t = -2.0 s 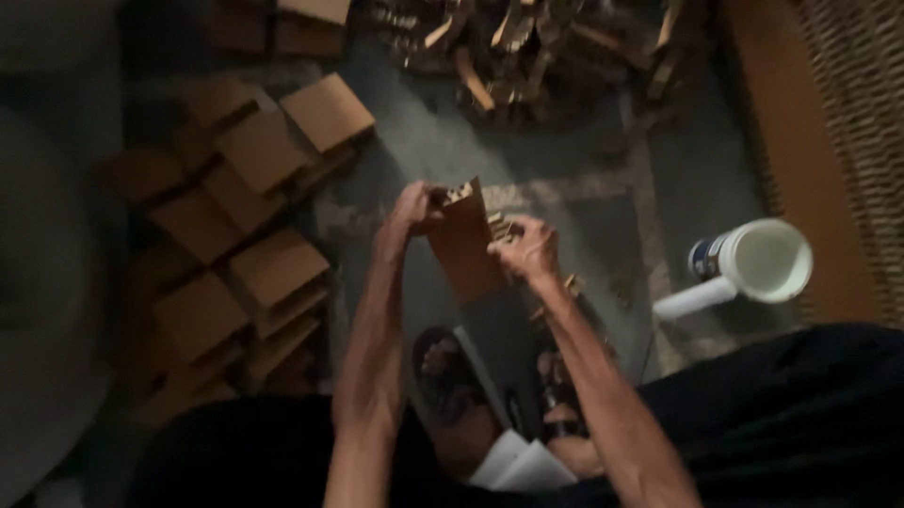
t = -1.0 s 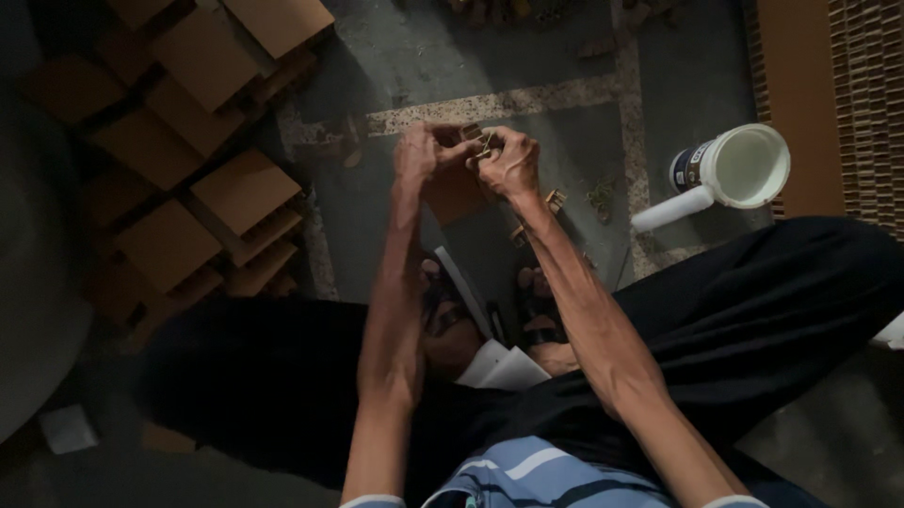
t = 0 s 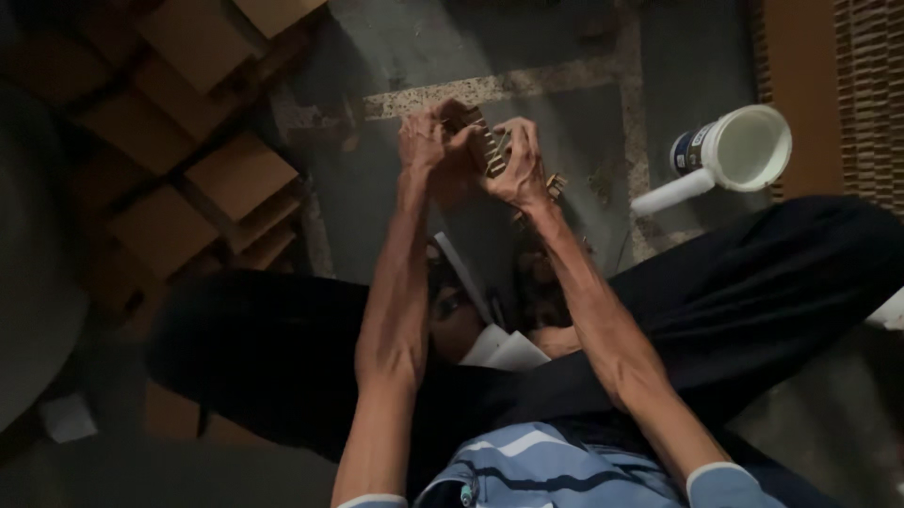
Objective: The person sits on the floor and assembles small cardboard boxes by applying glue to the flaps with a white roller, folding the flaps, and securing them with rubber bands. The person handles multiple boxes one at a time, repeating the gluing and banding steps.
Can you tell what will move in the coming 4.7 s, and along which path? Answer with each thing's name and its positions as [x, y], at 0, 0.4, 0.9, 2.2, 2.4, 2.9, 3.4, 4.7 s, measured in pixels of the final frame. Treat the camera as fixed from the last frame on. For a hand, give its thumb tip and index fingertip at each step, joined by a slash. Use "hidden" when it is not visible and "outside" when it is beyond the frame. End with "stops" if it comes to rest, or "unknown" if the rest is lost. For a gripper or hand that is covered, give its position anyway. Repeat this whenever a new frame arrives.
left hand: [460, 123]/[454, 108] [472, 131]/[458, 112] [476, 133]/[463, 110] [479, 133]/[468, 115] [477, 135]/[470, 115] [478, 137]/[470, 115] [506, 163]/[490, 120] [485, 144]/[427, 90]
right hand: [484, 161]/[502, 120] [477, 139]/[489, 99] [491, 167]/[500, 146] [493, 165]/[499, 150] [493, 165]/[500, 150] [492, 168]/[499, 151] [506, 160]/[500, 145] [491, 181]/[487, 136]

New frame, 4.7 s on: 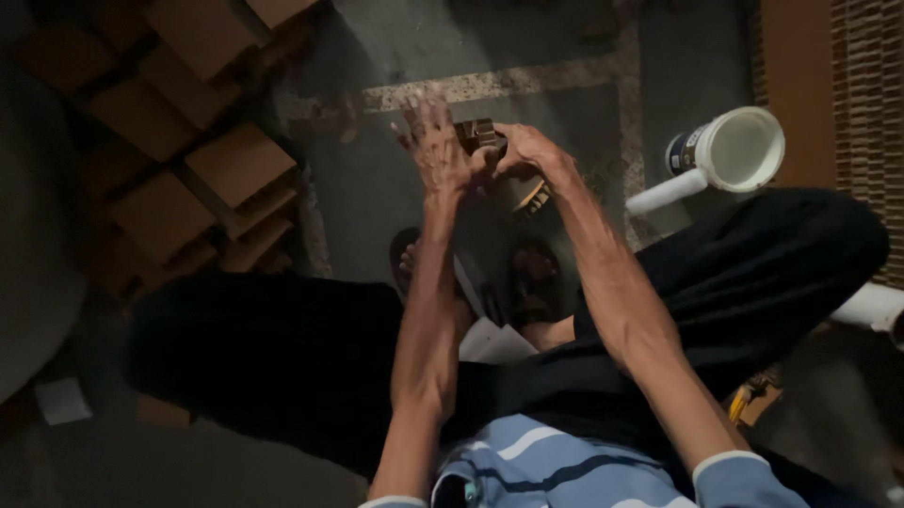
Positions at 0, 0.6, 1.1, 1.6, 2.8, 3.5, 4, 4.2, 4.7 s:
folded honeycomb cardboard corner piece: [473, 158] [476, 154] [447, 138] [440, 136] [454, 179] [459, 191] [463, 190] [461, 189] [451, 177]
small honeycomb cardboard strip: [533, 199] [533, 199] [533, 199] [545, 193] [484, 236] hidden hidden hidden hidden
left hand: [490, 143]/[434, 87] [496, 144]/[445, 84] [492, 161]/[470, 140] [410, 150]/[406, 142] [407, 162]/[420, 161] [415, 169]/[433, 167] [416, 168]/[415, 165] [415, 172]/[420, 166] [402, 160]/[424, 163]
right hand: [494, 180]/[491, 135] [481, 194]/[502, 172] [478, 189]/[485, 181] [522, 178]/[565, 170] [507, 121]/[505, 114] [526, 175]/[500, 151] [514, 155]/[490, 137] [514, 161]/[489, 144] [518, 176]/[501, 161]

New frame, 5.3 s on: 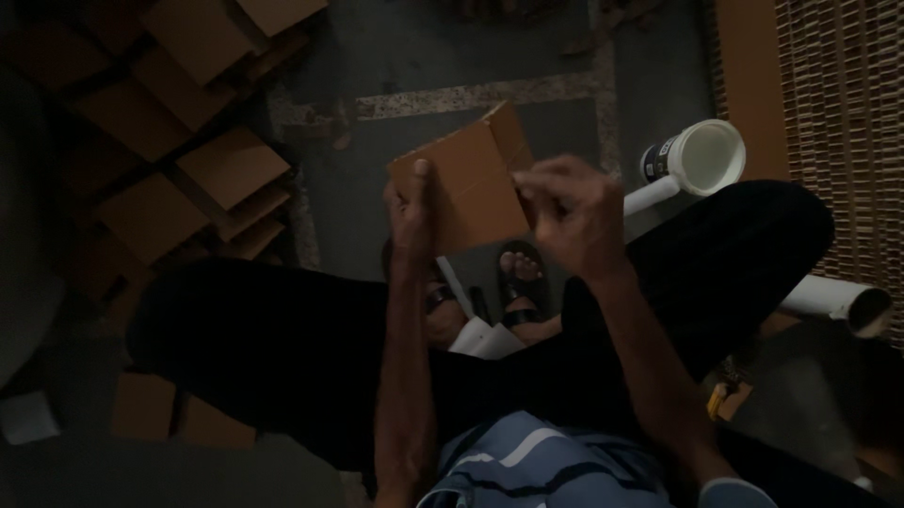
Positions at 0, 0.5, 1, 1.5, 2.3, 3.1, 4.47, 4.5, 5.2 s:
folded honeycomb cardboard corner piece: [465, 181] [463, 182] [470, 178] [484, 194] [473, 186] [481, 193] [482, 181] [481, 180] [519, 25]
left hand: [420, 165]/[435, 163] [418, 166]/[434, 165] [420, 163]/[433, 160] [441, 168]/[436, 169] [439, 166]/[446, 168] [438, 171]/[445, 169] [425, 166]/[447, 171] [423, 167]/[446, 168] [466, 65]/[449, 66]
right hand: [534, 186]/[519, 172] [532, 192]/[519, 176] [559, 217]/[540, 202] [543, 149]/[529, 135] [534, 144]/[524, 132] [581, 132]/[559, 117] [559, 231]/[534, 217] [562, 233]/[536, 219] [515, 260]/[504, 251]

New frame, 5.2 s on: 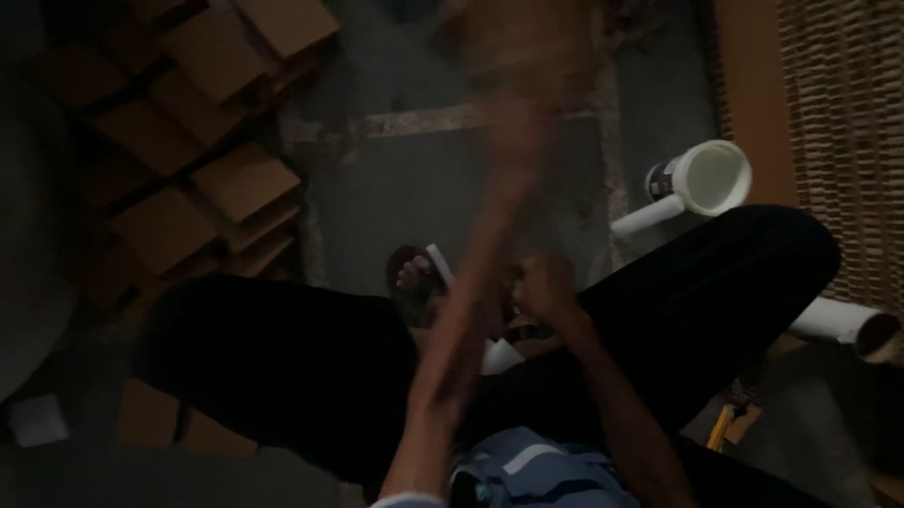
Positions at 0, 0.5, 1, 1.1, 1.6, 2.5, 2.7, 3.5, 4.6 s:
notched honeycomb cardboard piece with flaps: [251, 41] [251, 41] outside outside [495, 92] [512, 127] [523, 123] [518, 112] [523, 117]
white foam glue roller: [647, 216] [647, 216] [647, 216] [647, 216] [680, 236] [793, 205] [774, 199] [543, 162] [556, 116]
small honeycomb cardboard strip: hidden [520, 259] [489, 242] stops
left hand: [474, 85]/[459, 85] [390, 75]/[382, 92] [338, 102]/[337, 128] [348, 107]/[346, 133] [421, 165]/[414, 187] [434, 162]/[408, 146] [440, 160]/[428, 146] [456, 158]/[434, 139] [457, 158]/[458, 152]
right hand: [515, 275]/[505, 266] [528, 255]/[523, 249] [571, 186]/[567, 185] [622, 179]/[595, 177] [683, 254]/[671, 225] [771, 191]/[787, 203] [771, 191]/[781, 203] [533, 169]/[554, 168] [539, 131]/[556, 126]

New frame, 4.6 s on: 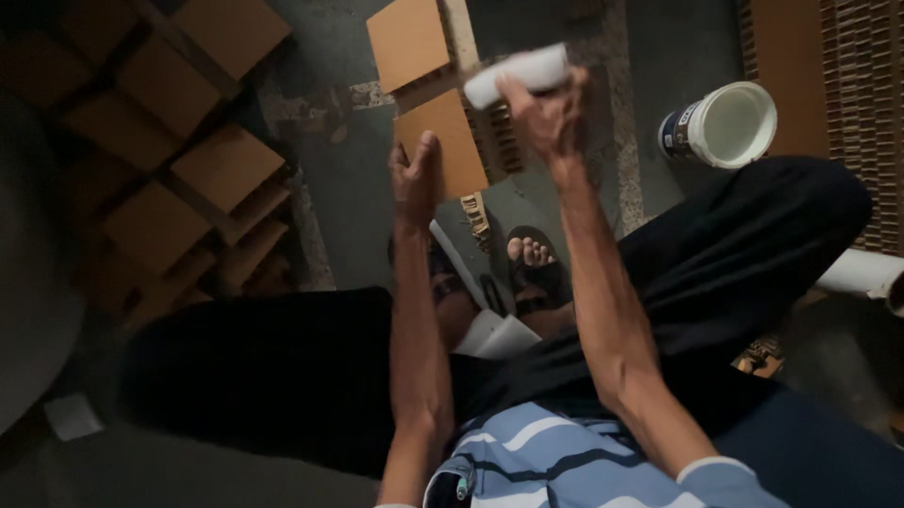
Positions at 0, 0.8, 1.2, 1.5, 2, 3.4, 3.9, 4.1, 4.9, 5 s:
notched honeycomb cardboard piece with flaps: [441, 99] [421, 97] [454, 106] [463, 128] [466, 159] [483, 170] [484, 171] [479, 171] [482, 177] [480, 180]
white foam glue roller: [517, 76] [537, 162] [548, 100] [537, 124] [554, 131] [795, 101] [764, 135] [764, 133] [587, 148] [568, 141]
left hand: [422, 134]/[425, 127] [412, 138]/[409, 122] [455, 154]/[419, 120] [445, 150]/[409, 110] [438, 146]/[419, 115] [433, 152]/[444, 141] [443, 153]/[444, 137] [440, 154]/[446, 144] [455, 163]/[437, 131] [456, 165]/[441, 134]
right hand: [504, 94]/[525, 84] [528, 164]/[536, 160] [524, 104]/[551, 96] [518, 136]/[526, 124] [539, 128]/[557, 118] [776, 105]/[802, 103] [745, 135]/[767, 141] [755, 131]/[776, 138] [571, 149]/[584, 135] [551, 142]/[569, 129]

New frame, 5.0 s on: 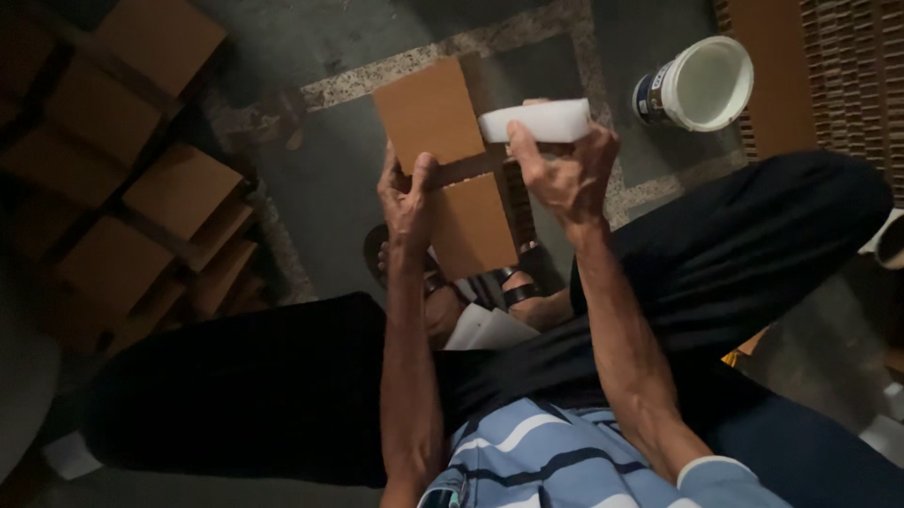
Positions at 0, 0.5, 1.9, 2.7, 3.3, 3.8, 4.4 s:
white foam glue roller: [535, 121] [536, 131] [545, 29] [561, 64] [552, 108] [552, 126] [581, 208]
left hand: [427, 156]/[408, 124] [418, 155]/[402, 125] [431, 162]/[428, 131] [430, 161]/[424, 128] [417, 157]/[418, 125] [409, 155]/[414, 125] [393, 156]/[413, 138]
right hand: [520, 121]/[539, 104] [522, 148]/[545, 130] [525, 58]/[551, 38] [540, 80]/[561, 59] [537, 117]/[537, 109] [545, 136]/[550, 123] [574, 212]/[576, 202]

